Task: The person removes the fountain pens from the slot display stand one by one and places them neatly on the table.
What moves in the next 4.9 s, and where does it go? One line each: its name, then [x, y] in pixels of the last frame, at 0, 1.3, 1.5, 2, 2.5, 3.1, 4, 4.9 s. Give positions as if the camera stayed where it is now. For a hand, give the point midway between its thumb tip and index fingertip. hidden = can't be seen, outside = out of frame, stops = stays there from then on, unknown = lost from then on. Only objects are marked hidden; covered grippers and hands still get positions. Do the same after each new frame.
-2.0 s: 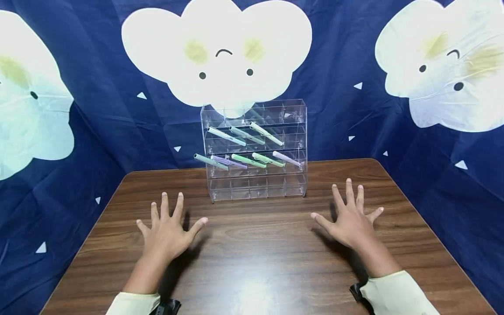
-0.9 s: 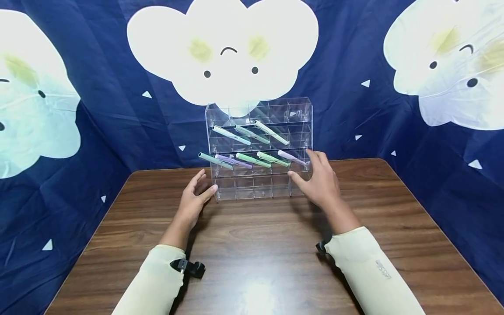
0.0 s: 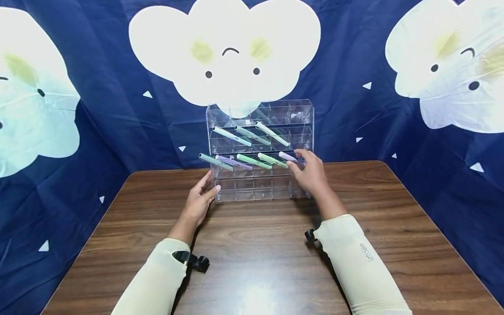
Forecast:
pale pink fountain pen: [291, 159] [291, 155] [291, 154] [290, 147] [292, 137] [274, 163] [241, 205] [229, 232]
right hand: [285, 157] [284, 156] [285, 153] [285, 143] [286, 131] [270, 141] [232, 192] [217, 218]

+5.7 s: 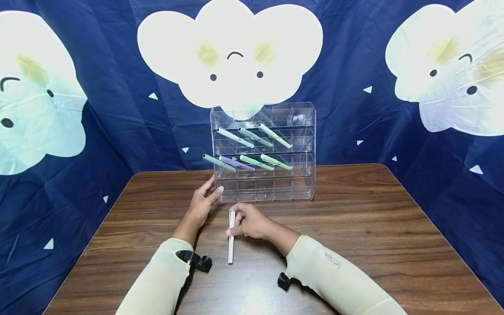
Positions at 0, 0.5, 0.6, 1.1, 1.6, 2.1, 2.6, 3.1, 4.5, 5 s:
right hand: [221, 225] [222, 226] [222, 227] [222, 226] [223, 223] [229, 216] [244, 195] [260, 174] [265, 161] [266, 160]

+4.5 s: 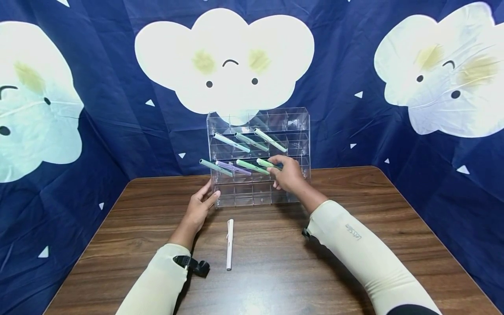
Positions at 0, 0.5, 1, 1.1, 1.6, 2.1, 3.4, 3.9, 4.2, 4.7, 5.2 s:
pale green fountain pen: [270, 165] [271, 163] [271, 157] [271, 156] [274, 147] [274, 158] [259, 200] [251, 214] [250, 221] [247, 232] [243, 238]
right hand: [261, 164] [262, 164] [262, 159] [263, 158] [265, 148] [266, 157] [247, 184] [239, 198] [236, 206] [235, 219] [232, 226]

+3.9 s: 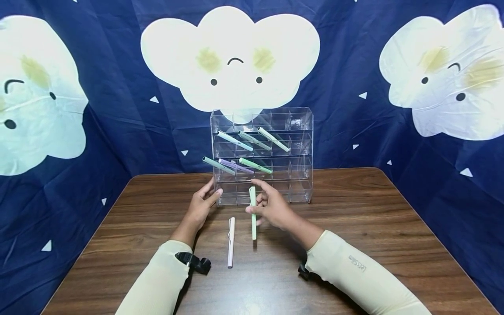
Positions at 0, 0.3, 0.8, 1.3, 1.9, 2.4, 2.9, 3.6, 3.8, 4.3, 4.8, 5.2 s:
pale green fountain pen: [254, 213] [252, 219] [249, 231] [245, 237] [244, 240] stops
right hand: [241, 196] [238, 204] [237, 217] [234, 224] [233, 227] [232, 228] [232, 227] [237, 221] [240, 214] [242, 188] [247, 168] [246, 164]

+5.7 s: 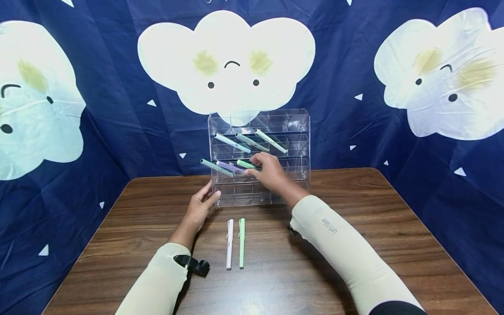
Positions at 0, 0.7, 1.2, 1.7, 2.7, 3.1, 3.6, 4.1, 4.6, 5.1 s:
bright green fountain pen: [250, 165] [249, 166] [249, 165] [250, 159] [256, 155] [252, 182] [255, 203] [256, 223] [255, 235] [253, 241]
right hand: [240, 167] [237, 168] [237, 168] [239, 160] [247, 147] [244, 162] [247, 189] [247, 210] [246, 223] [242, 228]

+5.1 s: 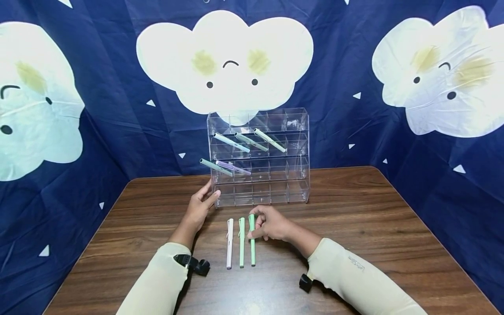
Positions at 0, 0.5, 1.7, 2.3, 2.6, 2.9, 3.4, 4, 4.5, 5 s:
right hand: [241, 227] [240, 228] [241, 224] [238, 206] [237, 189] [234, 174] [228, 167] [221, 166] stops

